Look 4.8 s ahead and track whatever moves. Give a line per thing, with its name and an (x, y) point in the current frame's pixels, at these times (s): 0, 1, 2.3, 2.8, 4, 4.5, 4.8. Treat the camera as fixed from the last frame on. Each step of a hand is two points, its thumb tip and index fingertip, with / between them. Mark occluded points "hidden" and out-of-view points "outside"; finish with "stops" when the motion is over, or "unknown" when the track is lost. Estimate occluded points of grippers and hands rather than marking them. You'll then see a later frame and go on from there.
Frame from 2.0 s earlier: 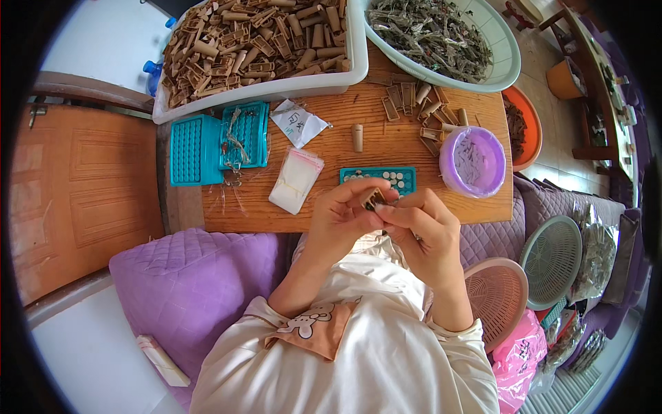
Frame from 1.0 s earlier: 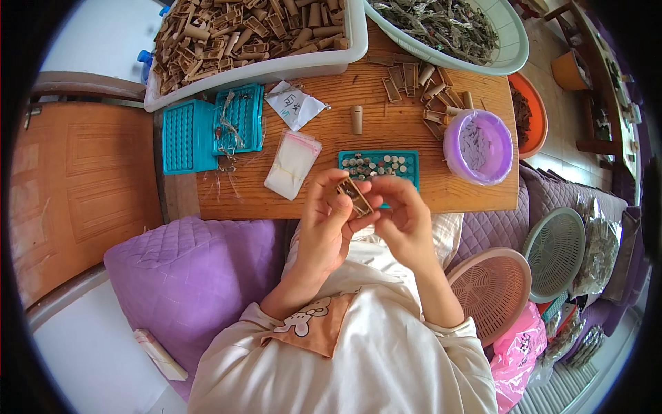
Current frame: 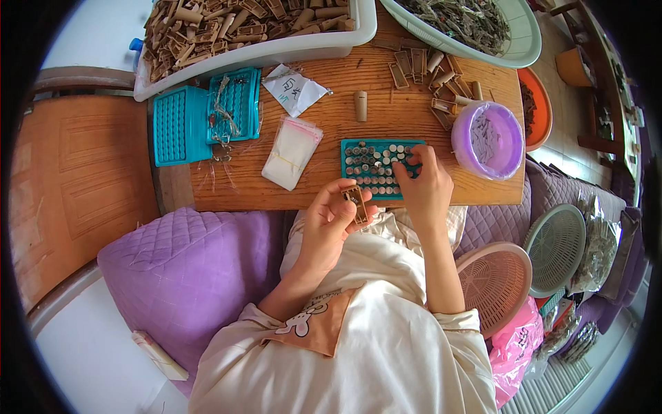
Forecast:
brown plastic cork-shaped casing half: (355, 204) (360, 210) (373, 221) (378, 228) (380, 234) (380, 230) (377, 226)
left hand: (351, 202)/(351, 181) (358, 206)/(369, 194) (372, 216)/(382, 202) (381, 223)/(389, 209) (378, 242)/(392, 236) (378, 233)/(390, 224) (377, 230)/(388, 219)
right hand: (402, 165)/(415, 154) (373, 228)/(370, 216) (397, 212)/(403, 203) (394, 226)/(394, 221) (369, 143)/(370, 137) (365, 143)/(367, 137) (387, 144)/(389, 138)

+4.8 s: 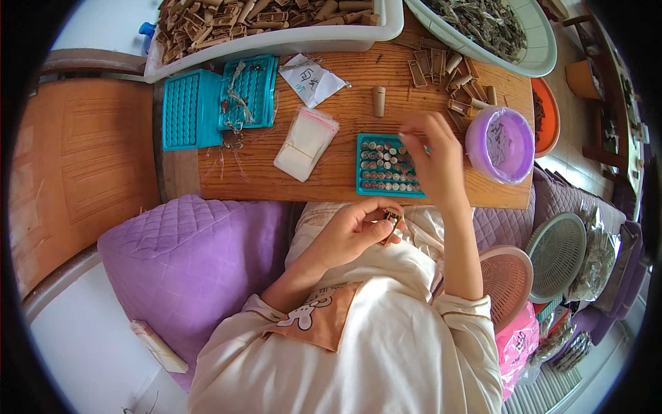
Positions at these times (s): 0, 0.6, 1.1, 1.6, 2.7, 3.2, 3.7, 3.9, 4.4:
brown plastic cork-shaped casing half: (390, 223) (391, 223) (359, 199) (350, 180) (386, 191) (351, 176) (357, 182) (362, 188) (401, 210)
brown plastic casing cover: (379, 101) (379, 101) (379, 101) (394, 123) (394, 191) (356, 175) (363, 182) (368, 187) (405, 211)
left hand: (390, 227)/(401, 216) (391, 232)/(395, 213) (359, 196)/(365, 172) (340, 181)/(347, 154) (395, 201)/(400, 186) (341, 170)/(364, 156) (346, 169)/(371, 166) (352, 173)/(376, 172) (383, 189)/(413, 189)
right hand: (405, 142)/(407, 136) (401, 228)/(408, 223) (377, 116)/(398, 101) (397, 141)/(408, 130) (370, 211)/(374, 200) (499, 138)/(503, 132) (498, 135)/(496, 128) (509, 146)/(507, 132) (427, 202)/(434, 195)

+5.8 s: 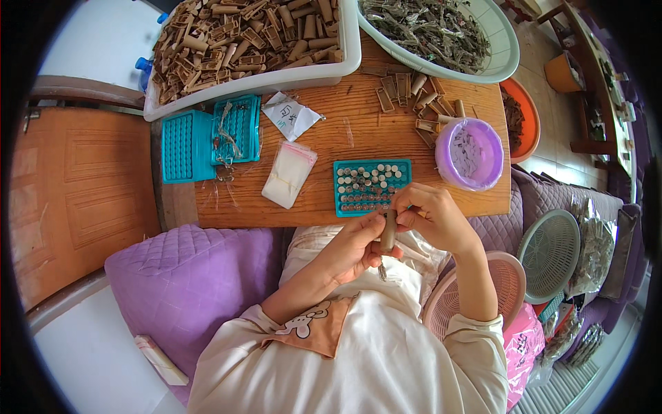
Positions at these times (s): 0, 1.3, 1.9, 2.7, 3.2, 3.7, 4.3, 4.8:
brown plastic cork-shaped casing half: hidden hidden hidden (367, 175) (353, 178) (369, 189) (377, 195) (369, 185)
bundled LED wire string with switch module: hidden hidden (509, 94) (396, 165) (390, 185) (381, 201) (387, 201) (377, 195)
left hand: (377, 213)/(396, 213) (289, 36)/(265, 31) (326, 42)/(317, 32) (403, 176)/(396, 156) (384, 188)/(380, 154) (370, 207)/(382, 167) (381, 216)/(387, 173) (372, 195)/(376, 158)
right hand: (400, 218)/(403, 210) (463, 28)/(465, 26) (514, 70)/(514, 68) (412, 180)/(409, 155) (400, 189)/(406, 172) (398, 208)/(398, 201) (401, 209)/(403, 207) (393, 209)/(390, 198)

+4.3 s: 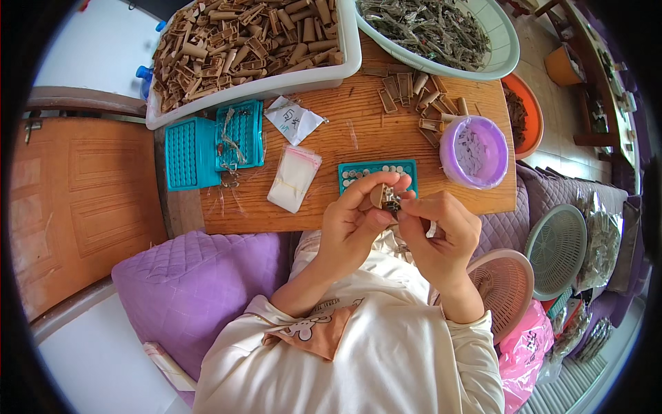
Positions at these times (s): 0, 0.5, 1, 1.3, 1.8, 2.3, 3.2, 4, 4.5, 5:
brown plastic cork-shaped casing half: (383, 197) (374, 187) (367, 184) (365, 175) (392, 157) (329, 163) (372, 213) (371, 221) stops
left hand: (387, 218)/(392, 174) (377, 197)/(380, 159) (345, 176)/(362, 155) (352, 167)/(365, 149) (394, 161)/(398, 137) (322, 155)/(328, 136) (373, 210)/(380, 196) (373, 213)/(382, 203) (367, 218)/(378, 211) (371, 219)/(380, 211)
right hand: (406, 210)/(408, 208) (399, 210)/(395, 199) (382, 209)/(394, 169) (399, 191)/(399, 150) (395, 172)/(392, 149) (400, 175)/(404, 157) (383, 214)/(381, 208) (403, 199)/(408, 184) (401, 183)/(408, 171) (408, 180)/(411, 162)

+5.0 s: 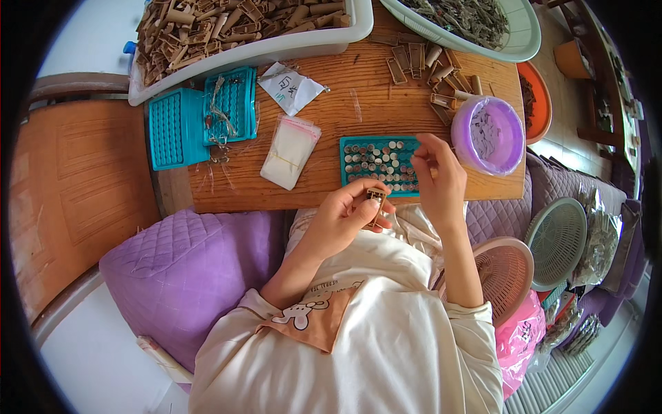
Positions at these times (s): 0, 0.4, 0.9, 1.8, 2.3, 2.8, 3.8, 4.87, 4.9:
brown plastic cork-shaped casing half: (373, 207) (388, 211) (389, 214) (356, 197) (346, 181) (363, 193) (378, 212) (347, 179) (346, 179)
brown plastic casing cover: (396, 70) (396, 70) (396, 70) (396, 64) (389, 163) (388, 200) (388, 214) (356, 178) (355, 178)
bundled LED wire string with switch module: hidden hidden hidden hidden hidden (375, 154) (365, 168) hidden hidden
left hand: (376, 201)/(386, 192) (388, 213)/(397, 197) (390, 218)/(397, 199) (352, 184)/(368, 175) (339, 190)/(340, 153) (372, 218)/(367, 167) (397, 227)/(397, 184) (325, 173)/(366, 166) (325, 172)/(366, 166)
right hand: (417, 159)/(422, 140) (395, 208)/(404, 205) (398, 214)/(404, 211) (393, 73)/(405, 57) (406, 174)/(407, 157) (388, 200)/(398, 175) (368, 221)/(377, 197) (479, 126)/(476, 116) (480, 126)/(477, 116)

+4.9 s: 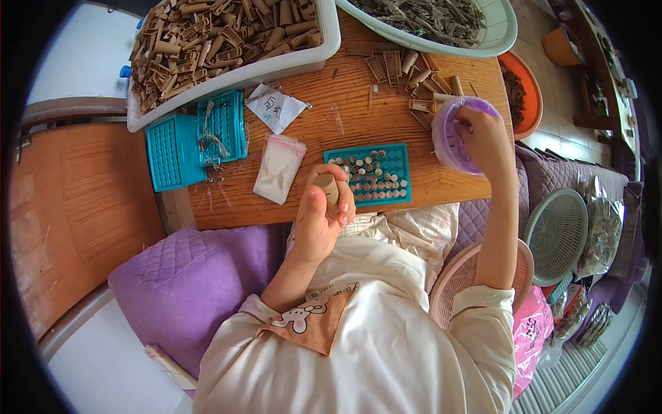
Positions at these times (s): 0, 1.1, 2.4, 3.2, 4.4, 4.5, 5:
brown plastic cork-shaped casing half: (325, 191) (351, 186) (374, 218) (382, 220) (488, 239) (504, 252) hidden
brown plastic casing cover: (329, 190) (350, 189) (373, 222) (380, 223) (488, 240) (504, 252) hidden
bundled LED wire string with switch module: hidden (368, 230) hidden (357, 164) hidden hidden hidden
left hand: (303, 187)/(344, 178) (326, 174)/(360, 165) (363, 206)/(388, 193) (388, 230)/(394, 204) (325, 183)/(329, 175) (307, 170)/(310, 162) (331, 183)/(346, 163)
right hand: (463, 126)/(459, 116) (493, 130)/(488, 125) (397, 215)/(400, 206) (433, 185)/(431, 181) (502, 244)/(480, 237) (513, 257)/(496, 249) (475, 252)/(475, 235)

